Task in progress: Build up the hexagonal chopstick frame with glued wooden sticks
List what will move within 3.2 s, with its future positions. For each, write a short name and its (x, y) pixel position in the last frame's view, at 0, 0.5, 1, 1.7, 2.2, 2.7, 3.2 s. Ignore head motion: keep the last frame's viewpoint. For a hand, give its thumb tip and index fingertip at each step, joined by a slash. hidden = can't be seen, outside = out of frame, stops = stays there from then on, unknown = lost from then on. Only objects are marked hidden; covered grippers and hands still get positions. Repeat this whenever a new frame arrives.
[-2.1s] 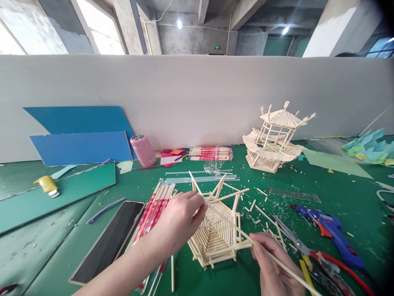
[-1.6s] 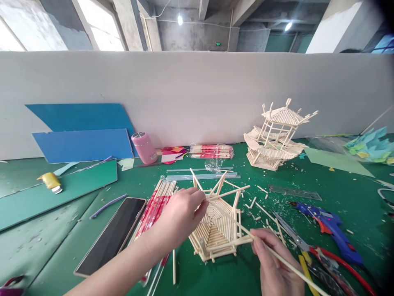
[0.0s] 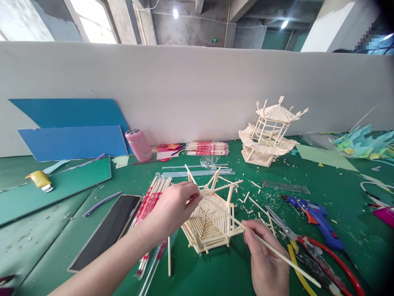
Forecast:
left hand: (201, 196)/(201, 203) (200, 197)/(201, 203) (199, 196)/(200, 202) (199, 196)/(200, 204) (202, 195)/(202, 202) (219, 210)/(218, 208) (240, 225)/(233, 235)

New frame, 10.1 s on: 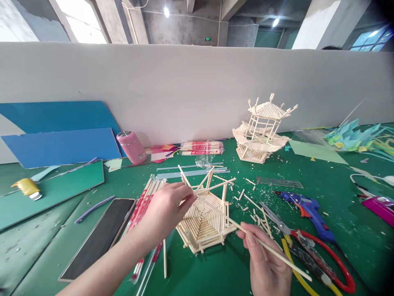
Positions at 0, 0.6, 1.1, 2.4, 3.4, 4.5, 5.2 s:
long wooden chopstick: (251, 235) (248, 232) (251, 233) (249, 232) (245, 229) (246, 229) (263, 266)
left hand: (194, 195)/(194, 202) (194, 197)/(194, 199) (227, 219)/(225, 220) (242, 224)/(236, 236) (239, 226)/(234, 237) (243, 230)/(238, 236) (269, 270)/(265, 286)
right hand: (250, 235)/(246, 227) (250, 237)/(244, 227) (249, 234)/(241, 226) (255, 237)/(249, 223) (256, 233)/(255, 249) (258, 236)/(260, 253) (287, 277)/(278, 280)

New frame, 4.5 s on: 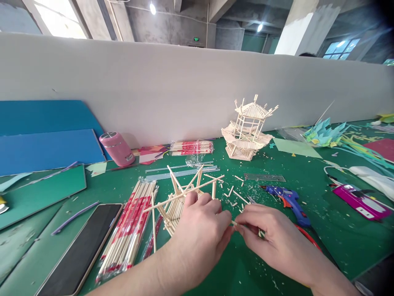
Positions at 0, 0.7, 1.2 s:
long wooden chopstick: (233, 223) (248, 256) (263, 287)
left hand: (230, 224)/(226, 231) (252, 257)/(250, 273) (265, 289)/outside
right hand: (244, 228)/(246, 243) (269, 262)/(262, 266) (307, 256)/(300, 236)

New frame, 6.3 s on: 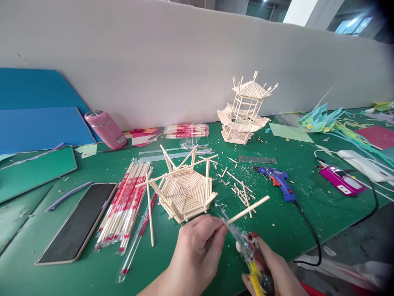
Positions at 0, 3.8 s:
red and yellow handled scissors: (251, 253) (267, 195)
left hand: (226, 229)/(230, 245) (190, 240)/(199, 246)
right hand: (244, 260)/(241, 248) (212, 237)/(212, 247)

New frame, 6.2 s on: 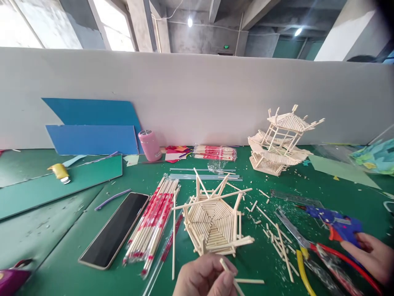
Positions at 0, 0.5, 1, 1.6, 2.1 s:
long wooden chopstick: hidden hidden (207, 230) (205, 222) (206, 223)
blue hot glue gun: hidden hidden (275, 214) (264, 209) (263, 210)

